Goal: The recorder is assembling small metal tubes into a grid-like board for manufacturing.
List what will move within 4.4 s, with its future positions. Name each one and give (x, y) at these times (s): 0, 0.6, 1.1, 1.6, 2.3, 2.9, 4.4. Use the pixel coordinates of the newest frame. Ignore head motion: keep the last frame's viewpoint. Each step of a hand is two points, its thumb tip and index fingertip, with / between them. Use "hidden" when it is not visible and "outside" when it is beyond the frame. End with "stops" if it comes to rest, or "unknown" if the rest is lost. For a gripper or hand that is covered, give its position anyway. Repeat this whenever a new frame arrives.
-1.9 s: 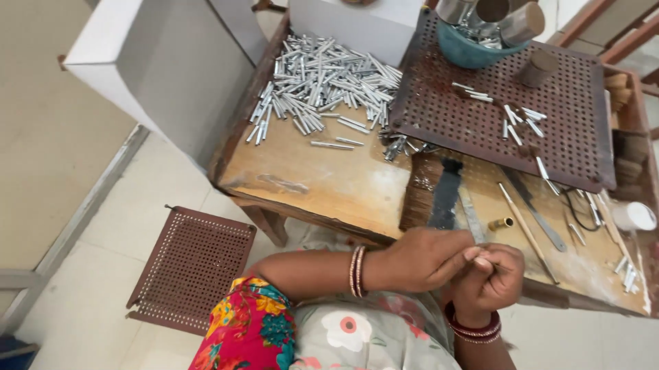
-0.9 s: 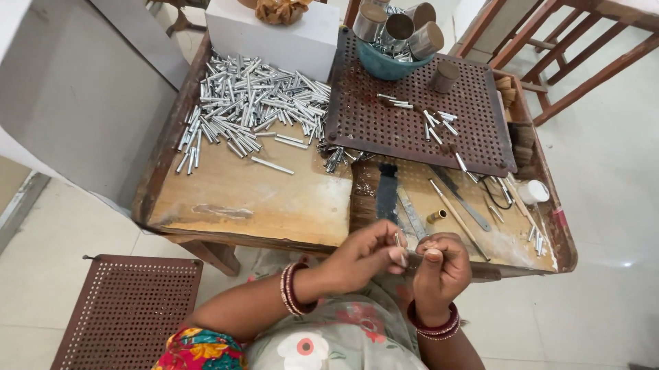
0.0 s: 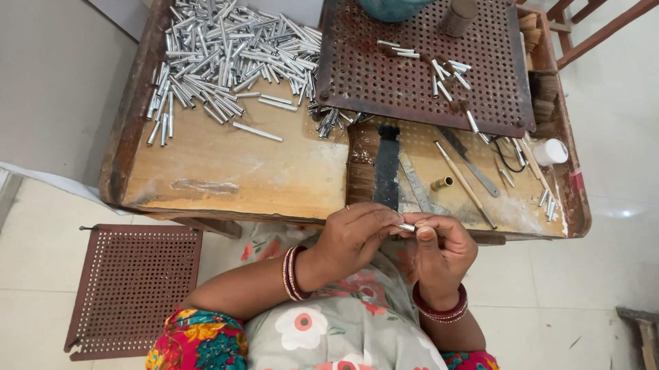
wooden stick with metal tip: (465, 185) (465, 185) (465, 185) (465, 185) (465, 185) (460, 154) (480, 141)
small silver tube: (406, 227) (401, 232) (400, 228) (395, 228) (409, 193) (333, 147) (325, 135)
left hand: (391, 227)/(394, 218) (386, 232)/(393, 222) (387, 228)/(389, 219) (391, 231)/(389, 219) (384, 194)/(388, 180) (342, 149)/(339, 154) (333, 138)/(331, 141)
right hand: (425, 228)/(420, 223) (410, 235)/(417, 225) (415, 231)/(423, 220) (405, 282)/(425, 207) (417, 201)/(421, 189) (471, 168)/(478, 171) (479, 152)/(471, 159)

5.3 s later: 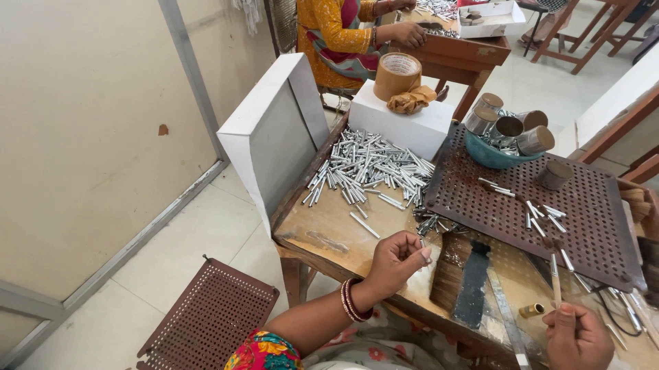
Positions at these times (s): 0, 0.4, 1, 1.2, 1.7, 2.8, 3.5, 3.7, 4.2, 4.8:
wooden stick with metal tip: (556, 286) (555, 286) (556, 287) (556, 287) (555, 286) (534, 310) (480, 313) (537, 314) (549, 297) (549, 297)
small silver tube: (422, 244) (424, 245) (424, 246) (424, 246) (424, 246) (423, 245) (450, 281) (444, 276) (478, 331) (475, 342)
left hand: (426, 251)/(423, 252) (427, 252)/(423, 252) (427, 252)/(424, 253) (428, 252)/(425, 253) (427, 253)/(423, 254) (426, 248)/(428, 253) (447, 277)/(446, 281) (445, 281)/(442, 283) (480, 333)/(479, 323) (467, 314)/(470, 324)
right hand: (564, 306)/(556, 312) (564, 306)/(556, 314) (564, 306)/(555, 313) (564, 306)/(555, 313) (565, 306)/(555, 313) (549, 334)/(556, 331) (492, 334)/(500, 327) (548, 344)/(551, 339) (480, 348)/(488, 342) (478, 356)/(484, 353)

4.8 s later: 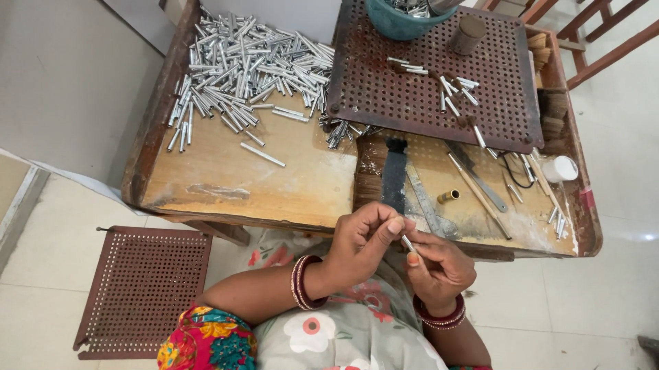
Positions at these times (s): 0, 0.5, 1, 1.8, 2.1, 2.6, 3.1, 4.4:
small silver tube: (407, 243) (416, 238) (450, 265) (450, 256) (454, 257) (427, 199) hidden (424, 51)
tuft of brown bristles: hidden (416, 227) (445, 254) (443, 245) (450, 241) (415, 181) hidden (419, 63)
left hand: (396, 222)/(401, 227) (415, 247)/(412, 240) (406, 275)/(408, 275) (423, 268)/(412, 259) (436, 262)/(437, 251) (411, 225)/(408, 212) (371, 234)/(391, 208) (317, 203)/(330, 157)
right hand: (411, 253)/(417, 246) (412, 260)/(422, 255) (455, 270)/(457, 267) (454, 264)/(452, 255) (455, 267)/(470, 262) (414, 209)/(413, 201) (451, 121)/(479, 90) (374, 227)/(380, 219)

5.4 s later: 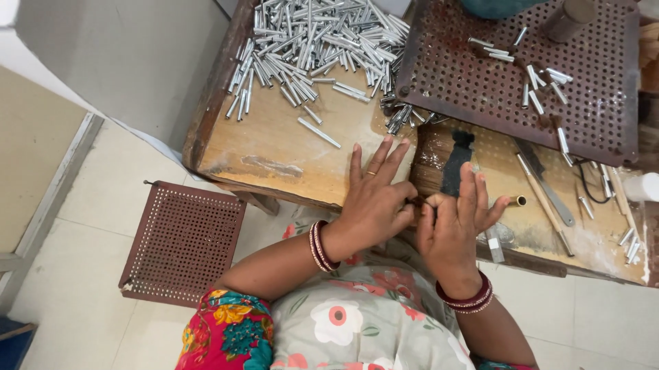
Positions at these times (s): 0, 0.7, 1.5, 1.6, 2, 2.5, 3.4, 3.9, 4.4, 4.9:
short brass cylinder: (516, 200) (516, 200) (516, 200) (516, 200) hidden hidden (542, 201) (536, 200) (536, 198) (526, 197)
tuft of brown bristles: hidden (467, 234) (483, 239) (520, 228) (528, 199) (535, 201) hidden hidden hidden (532, 196)
left hand: (411, 208)/(408, 200) (460, 228)/(450, 228) (487, 238)/(475, 240) (478, 230)/(461, 235) (523, 217)/(557, 164) (520, 206)/(558, 162) (422, 162)/(412, 158) (415, 169)/(408, 160) stops
right hand: (429, 202)/(435, 203) (451, 234)/(464, 216) (485, 241)/(490, 235) (523, 233)/(523, 229) (540, 197)/(538, 195) (527, 209)/(543, 187) (518, 200)/(533, 190) (512, 200)/(528, 201) (509, 197)/(527, 200) (530, 191)/(535, 191)

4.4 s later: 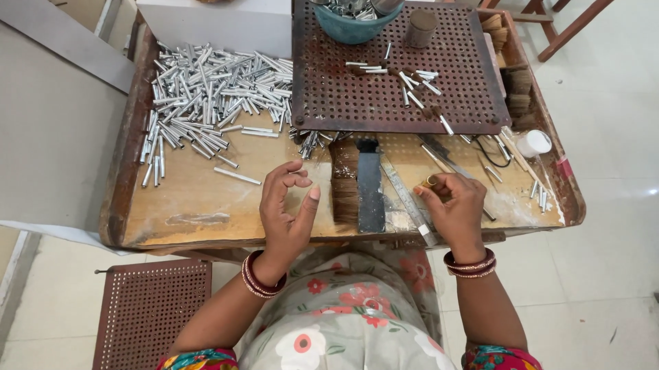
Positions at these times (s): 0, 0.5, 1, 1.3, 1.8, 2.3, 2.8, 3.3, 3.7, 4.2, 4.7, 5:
small silver tube: hidden hidden hidden hidden hidden hidden (381, 224) (385, 233) (382, 236) (377, 235) (376, 236) (351, 216)
tuft of brown bristles: hidden (432, 182) (419, 217) (408, 232) (393, 230) (393, 227) (394, 224) (394, 228) (393, 231) (393, 235) hidden hidden
left hand: (315, 190)/(306, 184) (315, 190)/(306, 185) (397, 216)/(395, 202) (402, 222)/(398, 224) (387, 223)/(385, 223) (234, 119)/(233, 114) (368, 229)/(373, 217) (375, 238)/(376, 229) (372, 239)/(374, 228) (374, 240)/(371, 231) (375, 240)/(376, 228) (357, 223)/(356, 218)
right hand: (417, 188)/(431, 187) (428, 178)/(433, 177) (442, 218)/(438, 212) (429, 226)/(422, 217) (396, 220)/(400, 222) (436, 210)/(438, 210) (411, 222)/(404, 219) (399, 230)/(398, 227) (390, 236)/(392, 226) (393, 264)/(417, 212) (391, 251)/(390, 231) (443, 184)/(447, 179)

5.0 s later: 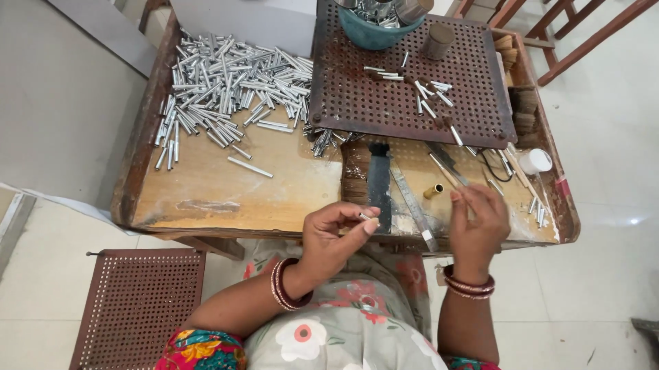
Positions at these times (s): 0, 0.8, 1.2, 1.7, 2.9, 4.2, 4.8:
wooden stick with metal tip: (453, 181) (392, 231) (453, 197) (473, 193) stops
small silver tube: (366, 217) (355, 201) (370, 214) (391, 242) (396, 241) (427, 253) (445, 94)
tuft of brown bristles: hidden hidden hidden hidden (396, 231) (420, 240) hidden
left hand: (371, 224)/(371, 220) (355, 204)/(356, 202) (375, 224)/(371, 221) (379, 232)/(385, 229) (394, 249)/(393, 244) (417, 266)/(415, 263) (348, 191)/(338, 157)
right hand: (453, 196)/(457, 191) (411, 240)/(418, 235) (459, 211)/(465, 208) (398, 252)/(401, 241) (393, 272)/(402, 265) (430, 268)/(437, 263) (420, 126)/(428, 118)

